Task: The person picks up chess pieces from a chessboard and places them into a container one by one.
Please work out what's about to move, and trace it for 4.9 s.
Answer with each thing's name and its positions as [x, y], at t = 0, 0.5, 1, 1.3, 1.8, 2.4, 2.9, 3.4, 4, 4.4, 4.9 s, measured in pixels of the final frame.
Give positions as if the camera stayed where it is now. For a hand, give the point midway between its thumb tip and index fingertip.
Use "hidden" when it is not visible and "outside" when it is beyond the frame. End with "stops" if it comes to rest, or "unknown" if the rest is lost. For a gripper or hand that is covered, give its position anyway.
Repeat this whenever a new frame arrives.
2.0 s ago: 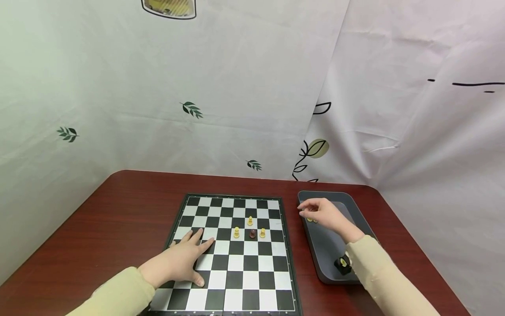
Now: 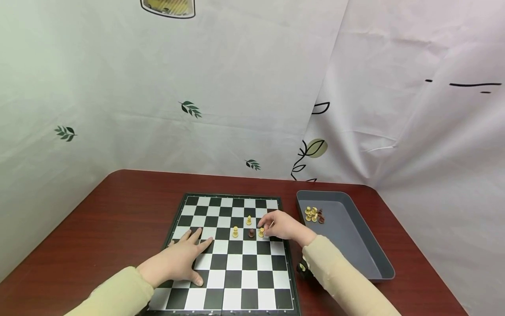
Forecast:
cream chess pawn: [261, 233] [262, 233] [262, 233] [261, 232] [260, 232] [263, 232] [267, 231] [272, 227] [288, 219] [302, 213] [317, 209]
right hand: [258, 234] [256, 236] [255, 236] [255, 237] [255, 235] [257, 235] [262, 234] [267, 230] [283, 222] [298, 214] [313, 211]

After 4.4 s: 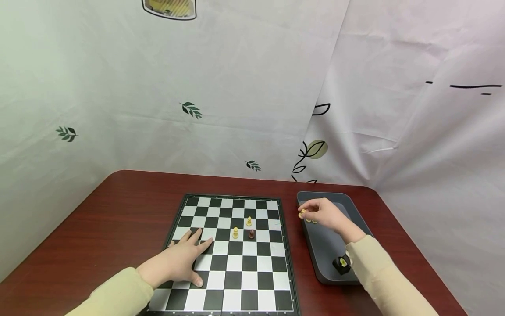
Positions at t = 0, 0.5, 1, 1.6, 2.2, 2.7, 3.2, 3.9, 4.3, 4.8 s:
cream chess pawn: [302, 214] [317, 210] [325, 210] [328, 211] stops
right hand: [298, 215] [313, 212] [322, 212] [326, 213] [324, 215] [326, 216] [326, 216] [331, 215] [328, 212] [320, 210]

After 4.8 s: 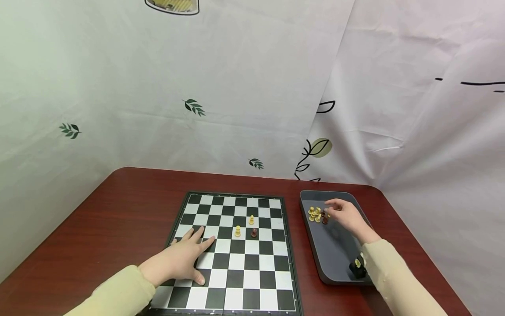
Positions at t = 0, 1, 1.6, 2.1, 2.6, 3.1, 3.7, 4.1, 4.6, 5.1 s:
right hand: [323, 210] [291, 211] [260, 222] [250, 231] [248, 234] [248, 236] [248, 236] [248, 235] [248, 233] [251, 229]

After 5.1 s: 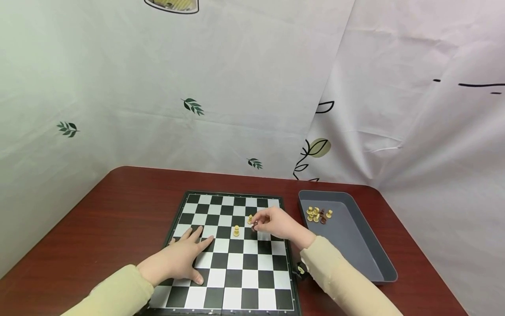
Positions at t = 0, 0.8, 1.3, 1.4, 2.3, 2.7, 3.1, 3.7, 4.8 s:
dark brown chess pawn: [254, 226] [267, 223] [286, 216] [290, 215] [323, 212] [330, 214] [329, 217] stops
right hand: [249, 229] [263, 224] [284, 217] [288, 216] [322, 213] [329, 215] [331, 219] stops

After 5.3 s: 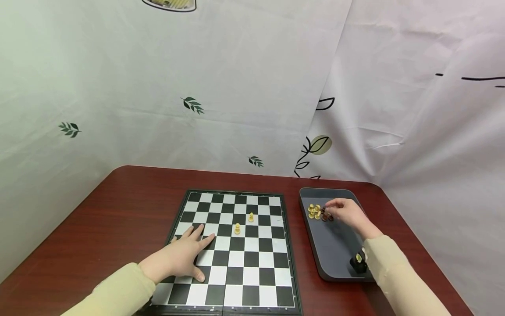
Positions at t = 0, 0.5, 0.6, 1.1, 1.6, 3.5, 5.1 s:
right hand: [324, 211] [310, 205] [306, 204] [286, 205] [269, 208] [246, 218] [246, 219]

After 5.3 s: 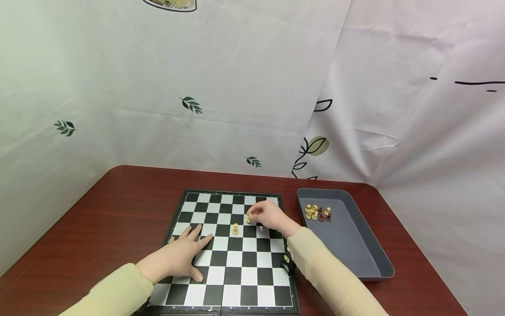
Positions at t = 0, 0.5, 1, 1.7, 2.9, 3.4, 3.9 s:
cream chess pawn: [249, 218] [252, 218] [259, 216] [285, 211] [311, 217] [310, 222] [311, 224]
right hand: [244, 219] [247, 219] [255, 216] [282, 211] [310, 220] [308, 225] [309, 227]

